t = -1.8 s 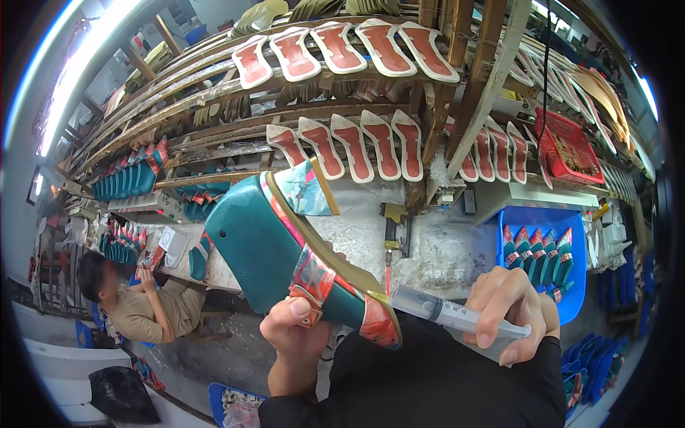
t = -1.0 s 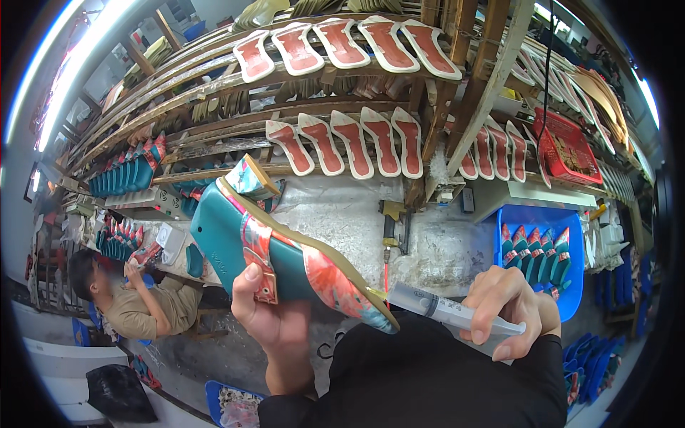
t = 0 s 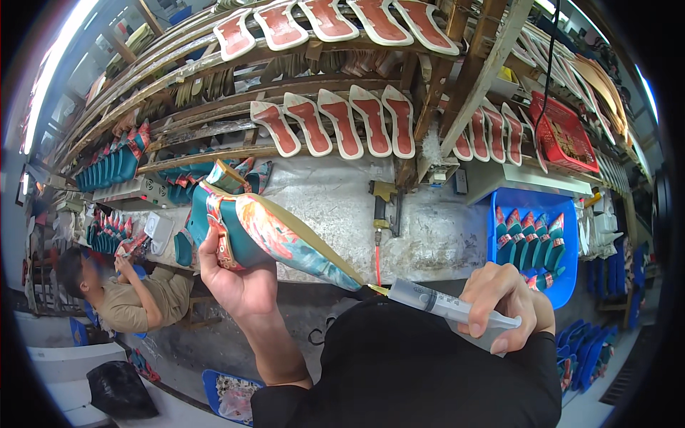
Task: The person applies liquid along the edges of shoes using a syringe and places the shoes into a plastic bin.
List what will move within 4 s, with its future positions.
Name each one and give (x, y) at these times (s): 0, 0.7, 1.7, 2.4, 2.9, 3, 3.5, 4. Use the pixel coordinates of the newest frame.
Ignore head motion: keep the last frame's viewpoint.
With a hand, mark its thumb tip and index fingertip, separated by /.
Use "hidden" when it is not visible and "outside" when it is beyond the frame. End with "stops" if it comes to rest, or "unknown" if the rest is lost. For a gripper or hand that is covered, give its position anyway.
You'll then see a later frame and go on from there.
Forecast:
clear plastic syringe: (445, 306) (429, 203) (411, 153) (426, 283) (428, 282) (426, 283) (434, 269) (418, 280)
floral heeled shoe on teal last: (262, 230) (303, 217) (353, 231) (329, 251) (332, 250) (330, 250) (322, 233) (301, 238)
left hand: (209, 232)/(221, 200) (256, 213)/(270, 191) (376, 256)/(334, 198) (358, 292)/(297, 193) (364, 293)/(303, 193) (364, 295)/(291, 195) (355, 276)/(289, 172) (331, 274)/(262, 169)
right hand: (491, 350)/(473, 332) (407, 300)/(421, 238) (383, 238)/(397, 184) (443, 351)/(429, 337) (446, 349)/(438, 333) (447, 351)/(436, 332) (463, 347)/(450, 316) (459, 352)/(439, 320)

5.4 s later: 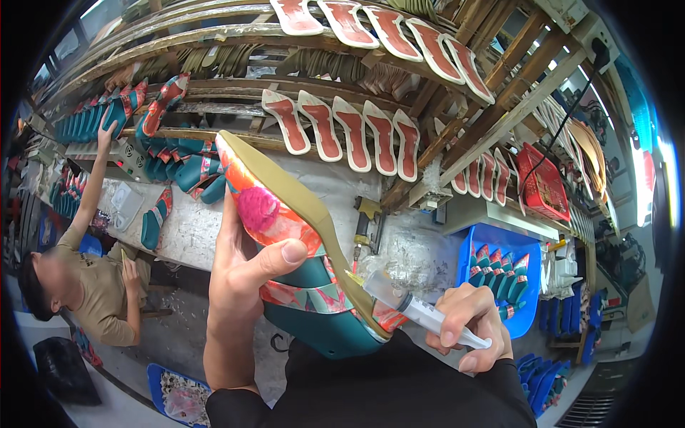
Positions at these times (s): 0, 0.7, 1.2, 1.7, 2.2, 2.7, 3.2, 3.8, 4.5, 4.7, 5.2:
clear plastic syringe: (423, 312) (436, 336) (539, 340) (540, 354) (547, 333) (533, 291) (392, 233) (373, 211) (438, 189) (438, 188) (498, 210)
floral heeled shoe on teal last: (300, 257) (336, 241) (491, 289) (501, 314) (488, 329) (494, 317) stops
floral heeled shoe on teal last: (156, 218) (156, 218) (156, 218) (156, 218) (156, 218) (156, 218) (156, 218) (168, 229) (295, 294) (299, 287) (320, 269)
left hand: (303, 246)/(270, 170) (330, 232)/(302, 175) (496, 272)/(482, 230) (488, 330)/(507, 314) (477, 335)/(491, 325) (427, 312)/(424, 292) (157, 231)/(169, 237) (154, 237)/(158, 230) (287, 304)/(279, 282) (296, 301)/(289, 279) (318, 285)/(309, 260)
right hand: (461, 370)/(443, 342) (478, 375)/(458, 356) (549, 373)/(542, 352) (542, 372)/(538, 361) (541, 350)/(544, 341) (545, 321)/(536, 300) (424, 271)/(414, 247) (392, 259)/(382, 229) (429, 204)/(432, 186) (432, 208)/(433, 193) (513, 235)/(495, 222)

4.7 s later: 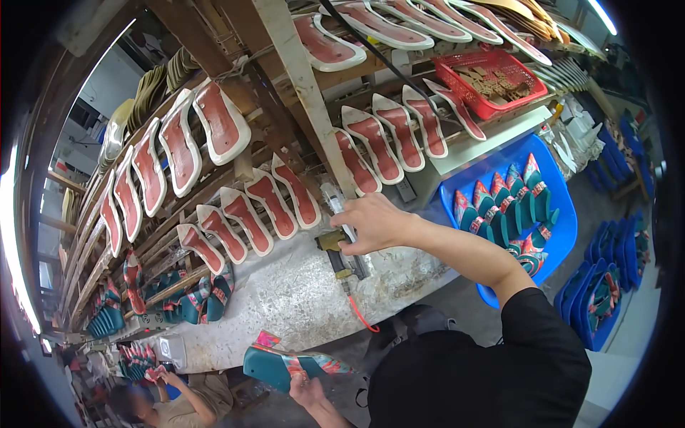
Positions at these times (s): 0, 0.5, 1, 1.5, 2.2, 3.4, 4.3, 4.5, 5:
clear plastic syringe: (341, 216) (391, 227) (463, 355) (370, 207) (451, 330) (438, 401) (455, 388) (450, 394) (412, 401)
floral heeled shoe on teal last: (289, 366) (286, 352) (316, 378) (324, 371) (319, 371) (296, 405) (324, 401) (326, 404) (324, 382)
left hand: (296, 374)/(285, 358) (296, 362)/(281, 345) (307, 386)/(296, 372) (333, 386)/(312, 361) (313, 379)/(306, 360) (312, 418)/(321, 415) (304, 402)/(293, 396) (311, 395)/(294, 390) (361, 381)/(354, 364)
right hand: (346, 244)/(340, 225) (429, 250)/(402, 238) (546, 387)/(503, 378) (382, 194)/(372, 201) (526, 377)/(494, 365) (496, 420)/(464, 423) (520, 400)/(491, 404) (515, 405)/(489, 408) (480, 426)/(449, 425)

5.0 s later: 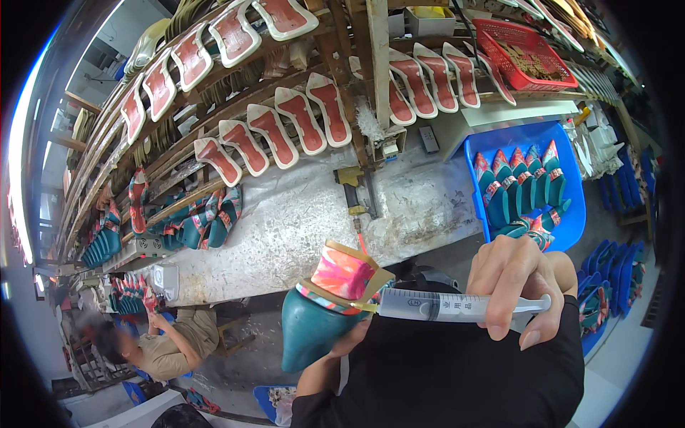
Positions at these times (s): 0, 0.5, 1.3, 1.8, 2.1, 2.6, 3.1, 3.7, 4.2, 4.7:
clear plastic syringe: (452, 307) (441, 295) (432, 279) (436, 289) (443, 296) (453, 303) (454, 304) (444, 308) stops
floral heeled shoe on teal last: (330, 308) (321, 286) (318, 258) (316, 260) (312, 258) (303, 264) (287, 264) (286, 266) (285, 261) (283, 258)
left hand: (369, 313)/(364, 292) (369, 317)/(355, 282) (331, 307)/(327, 248) (323, 304)/(329, 243) (314, 304)/(324, 240) (303, 307)/(311, 241) (272, 299)/(275, 238) (247, 283)/(251, 244) (237, 269)/(239, 244) (235, 265)/(239, 243)
right hand: (521, 346)/(496, 336) (501, 344)/(477, 329) (486, 331)/(461, 309) (489, 340)/(463, 320) (497, 343)/(471, 328) (507, 345)/(481, 334) (507, 347)/(481, 333) (494, 353)/(469, 339) stops

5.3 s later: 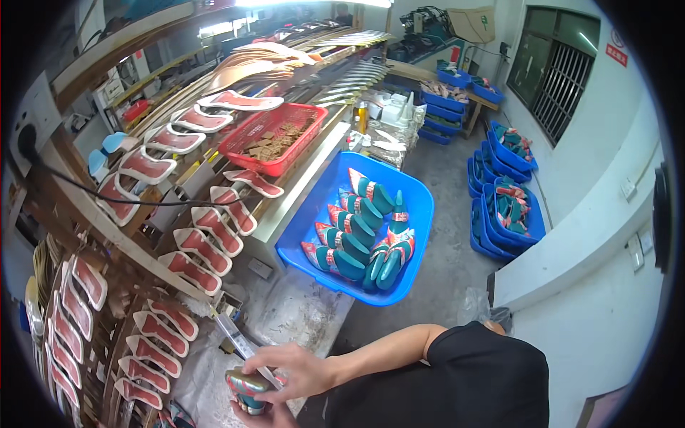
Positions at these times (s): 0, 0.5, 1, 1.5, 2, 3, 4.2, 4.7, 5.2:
clear plastic syringe: (246, 349) (256, 294) (291, 370) (284, 388) (274, 388) (283, 396) (285, 409) (289, 418) (324, 405)
floral heeled shoe on teal last: (250, 389) (263, 345) (245, 388) (234, 400) (232, 400) (227, 410) (229, 427) outside (227, 422)
left hand: (235, 399)/(235, 383) (287, 359)/(242, 344) (278, 396)/(202, 373) (273, 412)/(190, 387) (269, 411)/(191, 386) (261, 415)/(184, 392) (209, 427)/(182, 406) outside/(176, 413) (207, 421)/(179, 402)
right hand: (265, 395)/(248, 369) (258, 340)/(249, 313) (350, 403)/(317, 400) (332, 412)/(302, 414) (330, 418)/(298, 415) (345, 417)/(310, 413) (338, 427)/(308, 421) outside (371, 410)/(346, 411)

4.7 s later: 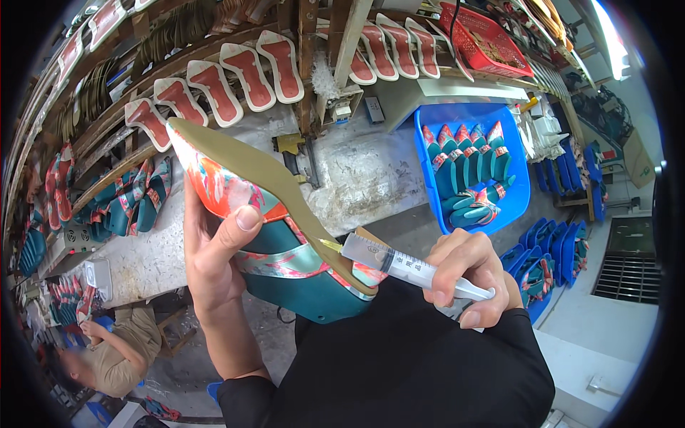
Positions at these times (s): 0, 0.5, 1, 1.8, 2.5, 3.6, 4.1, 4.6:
clear plastic syringe: (410, 269) (444, 280) (542, 213) (526, 186) (329, 194) (273, 176) (437, 207) (567, 176)
floral heeled shoe on teal last: (276, 230) (305, 215) (472, 167) (440, 149) stops
floral heeled shoe on teal last: (125, 208) (125, 208) hidden hidden (118, 211) (73, 237) (496, 180) (608, 143)
left hand: (250, 209)/(213, 153) (282, 193)/(236, 142) (469, 148)/(440, 114) (431, 158)/(421, 133) (131, 226)/(123, 239) (172, 264)/(174, 263) (371, 187)/(386, 190) (469, 213)/(454, 158)
right hand: (464, 325)/(439, 301) (496, 318)/(473, 303) (569, 240)/(553, 223) (545, 210)/(525, 193) (355, 216)/(342, 193) (268, 213)/(266, 178) (441, 268)/(453, 236) (586, 226)/(581, 199)

